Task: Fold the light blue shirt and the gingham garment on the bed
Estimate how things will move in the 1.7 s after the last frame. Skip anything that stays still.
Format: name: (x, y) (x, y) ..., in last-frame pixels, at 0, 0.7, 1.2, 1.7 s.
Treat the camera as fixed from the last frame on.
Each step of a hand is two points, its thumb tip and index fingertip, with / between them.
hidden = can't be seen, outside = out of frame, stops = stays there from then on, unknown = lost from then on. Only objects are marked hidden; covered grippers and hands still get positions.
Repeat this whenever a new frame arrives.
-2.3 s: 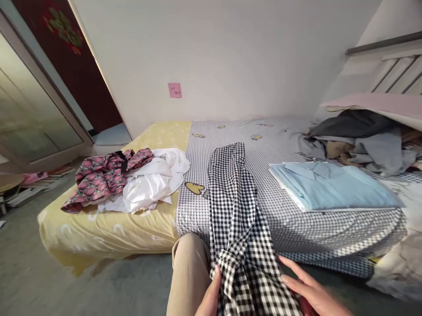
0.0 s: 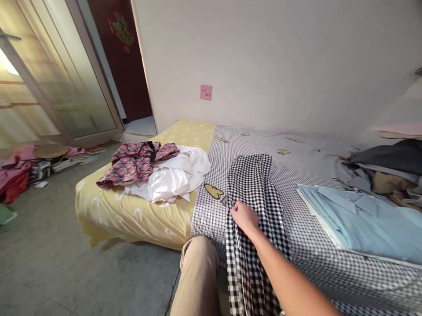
black and white gingham garment: (256, 230) (253, 245) (257, 246) (265, 257)
right hand: (235, 208)/(234, 212) (277, 237)/(270, 235) (282, 277)/(277, 265) outside/(293, 302)

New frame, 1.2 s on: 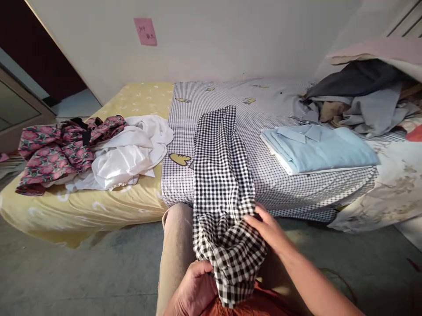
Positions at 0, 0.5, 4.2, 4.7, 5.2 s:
black and white gingham garment: (224, 197) (231, 204) (228, 199) (228, 191) (227, 202)
left hand: (215, 267)/(230, 252) (223, 284)/(230, 266) (205, 276)/(216, 265) (199, 252)/(210, 248) unknown
right hand: (245, 214)/(243, 206) (268, 253)/(254, 228) (237, 248)/(222, 248) (242, 283)/(223, 244) (246, 303)/(209, 285)

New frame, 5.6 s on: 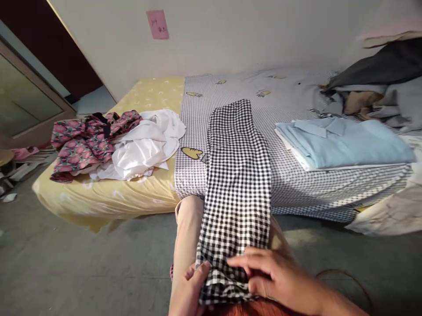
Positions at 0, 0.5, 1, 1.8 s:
black and white gingham garment: (237, 193) (237, 179) (235, 173) (233, 170)
left hand: (210, 259)/(209, 278) (187, 231)/(182, 233) (179, 229)/(174, 233) (176, 226)/(174, 230)
right hand: (248, 272)/(229, 259) (251, 256)/(233, 229) (229, 242)/(223, 213) (224, 233)/(217, 233)

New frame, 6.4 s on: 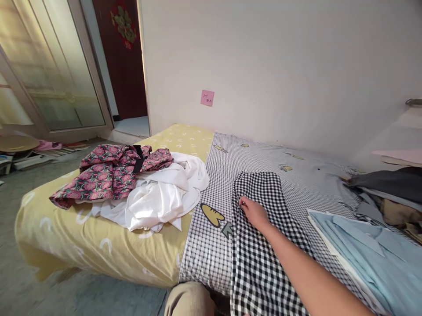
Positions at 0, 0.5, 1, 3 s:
black and white gingham garment: (267, 255) (268, 260) (266, 267) (285, 276)
right hand: (244, 205)/(239, 206) (236, 208)/(232, 197) (300, 240)/(294, 227) outside

